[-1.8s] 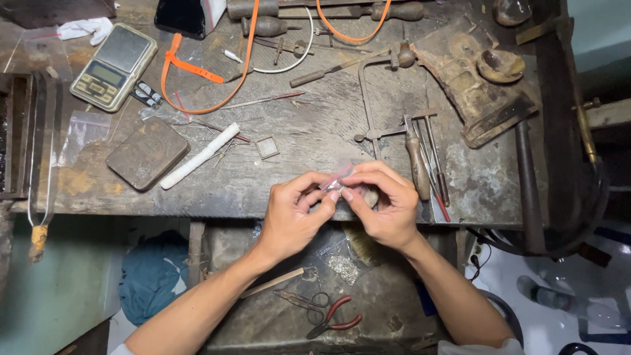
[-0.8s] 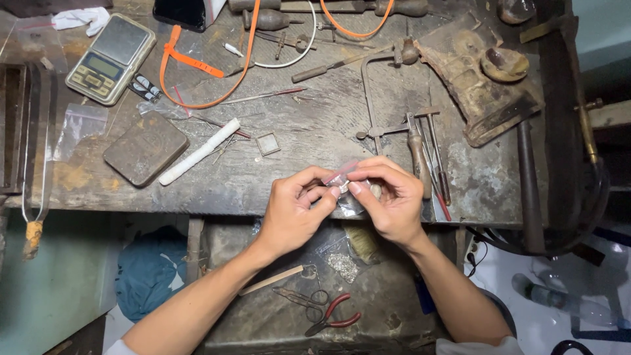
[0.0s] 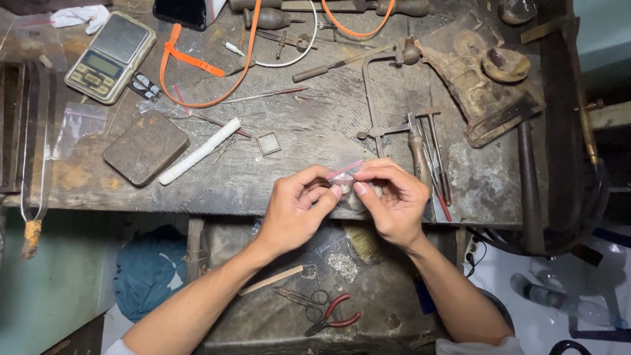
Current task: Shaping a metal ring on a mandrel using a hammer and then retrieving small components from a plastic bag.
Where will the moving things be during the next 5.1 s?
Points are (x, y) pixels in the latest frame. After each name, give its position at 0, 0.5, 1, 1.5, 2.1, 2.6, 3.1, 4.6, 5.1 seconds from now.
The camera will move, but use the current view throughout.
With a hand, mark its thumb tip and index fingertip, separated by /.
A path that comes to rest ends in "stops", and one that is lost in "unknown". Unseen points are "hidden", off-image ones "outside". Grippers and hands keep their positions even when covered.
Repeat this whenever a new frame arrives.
small clear zip bag with red seal: (346, 183) (352, 181) (353, 178) (354, 178) (357, 179) stops
silver metal ring: hidden hidden (304, 204) (301, 203) (303, 207) hidden hidden (340, 195) (340, 196)
left hand: (339, 191)/(341, 184) (333, 181)/(343, 180) (339, 188)/(340, 188) (331, 181)/(338, 185) (337, 191)/(338, 188) (332, 194)/(335, 194) (328, 188)/(335, 182) (340, 202)/(329, 177) (341, 204)/(331, 178)
right hand: (354, 181)/(357, 176) (361, 180)/(366, 171) (365, 182)/(381, 155) (367, 178)/(386, 154) (372, 179)/(392, 155) (357, 185)/(361, 174) (361, 182)/(365, 168) (361, 186)/(367, 171) (354, 190)/(364, 172)

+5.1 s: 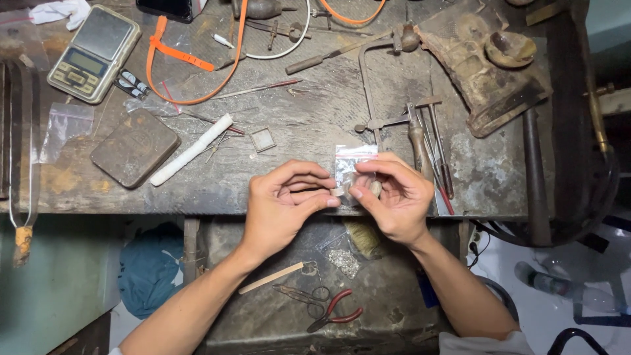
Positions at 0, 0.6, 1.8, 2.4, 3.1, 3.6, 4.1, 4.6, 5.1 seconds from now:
left hand: (337, 201)/(326, 175) (336, 200)/(327, 172) (339, 194)/(344, 199) stops
right hand: (350, 186)/(360, 167) (349, 186)/(359, 168) (346, 186)/(353, 179) stops

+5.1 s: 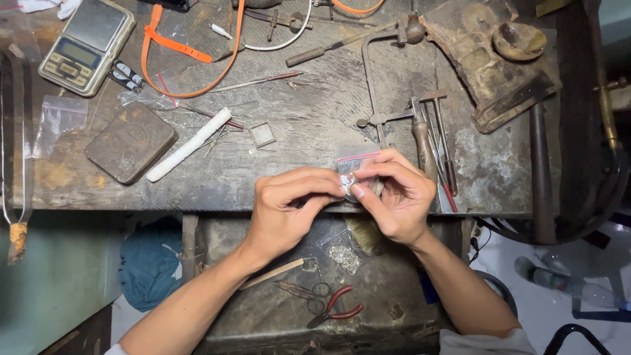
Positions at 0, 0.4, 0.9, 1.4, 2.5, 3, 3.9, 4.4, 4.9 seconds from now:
small clear zip bag with red seal: (356, 173) (356, 172) (357, 172) (356, 173) (358, 173) (357, 173) (354, 174) (360, 181) (363, 185)
left hand: (339, 189)/(345, 197) (339, 189)/(345, 196) (339, 189)/(343, 196) (340, 189)/(343, 194) (335, 182)/(339, 181) (330, 178)/(342, 172) (335, 191)/(333, 195) (331, 184)/(336, 185) (337, 191)/(340, 185)
right hand: (350, 184)/(358, 173) (351, 184)/(359, 174) (351, 185)/(359, 174) (349, 188)/(357, 175) (356, 183)/(360, 173) (355, 183)/(363, 169) (358, 185)/(378, 143) (366, 179)/(384, 160) (370, 180)/(379, 173)

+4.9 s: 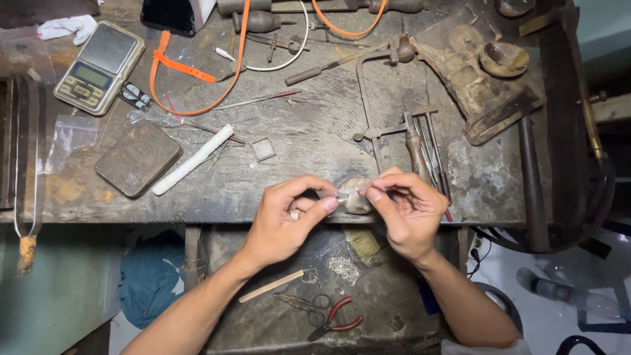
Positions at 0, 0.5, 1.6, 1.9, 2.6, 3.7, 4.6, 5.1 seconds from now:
small clear zip bag with red seal: (357, 195) (355, 199) (363, 213) (364, 212) (367, 211) (373, 203) (368, 205) (366, 203)
silver metal ring: (295, 215) (296, 215) (301, 218) (301, 218) (302, 219) (305, 193) (320, 206) (317, 204)
left hand: (332, 201)/(335, 196) (331, 199)/(336, 201) (337, 206)/(339, 205) (337, 210)/(338, 207) (336, 207)/(339, 210) (309, 197)/(318, 183) (348, 212)/(345, 207) (340, 208)/(339, 207)
right hand: (363, 190)/(372, 183) (357, 197)/(362, 195) (348, 209)/(356, 191) (349, 205)/(355, 191) (353, 207)/(356, 189) (361, 199)/(364, 185) (359, 200)/(367, 182) (354, 205)/(364, 178)

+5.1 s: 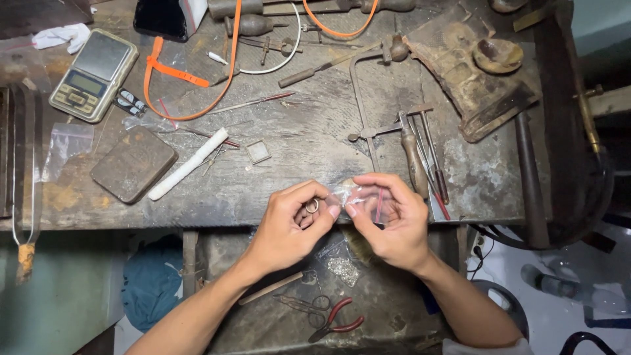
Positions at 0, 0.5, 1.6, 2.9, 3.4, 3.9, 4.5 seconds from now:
right hand: (349, 205)/(358, 178) (347, 206)/(353, 182) (347, 204)/(353, 186) (348, 203)/(352, 185) (347, 206)/(351, 188) stops

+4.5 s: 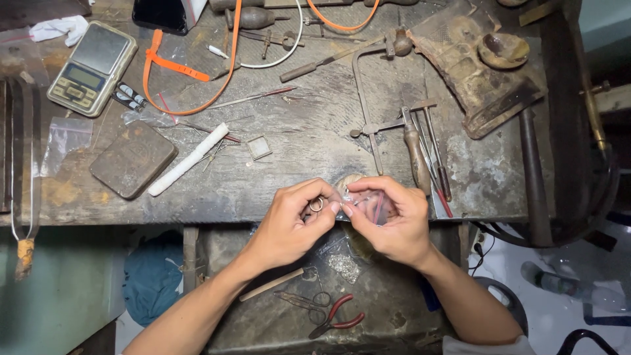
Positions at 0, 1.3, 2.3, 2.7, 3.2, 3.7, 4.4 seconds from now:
silver metal ring: (315, 204) (311, 204) (332, 202) (335, 201) (336, 202) (336, 204) (339, 206)
left hand: (338, 205)/(337, 209) (334, 205)/(339, 200) (339, 207)/(330, 198) (340, 208)/(329, 199) (335, 203)/(340, 199) (332, 204)/(338, 210) (336, 208)/(339, 217)
right hand: (346, 205)/(350, 188) (357, 204)/(363, 181) stops

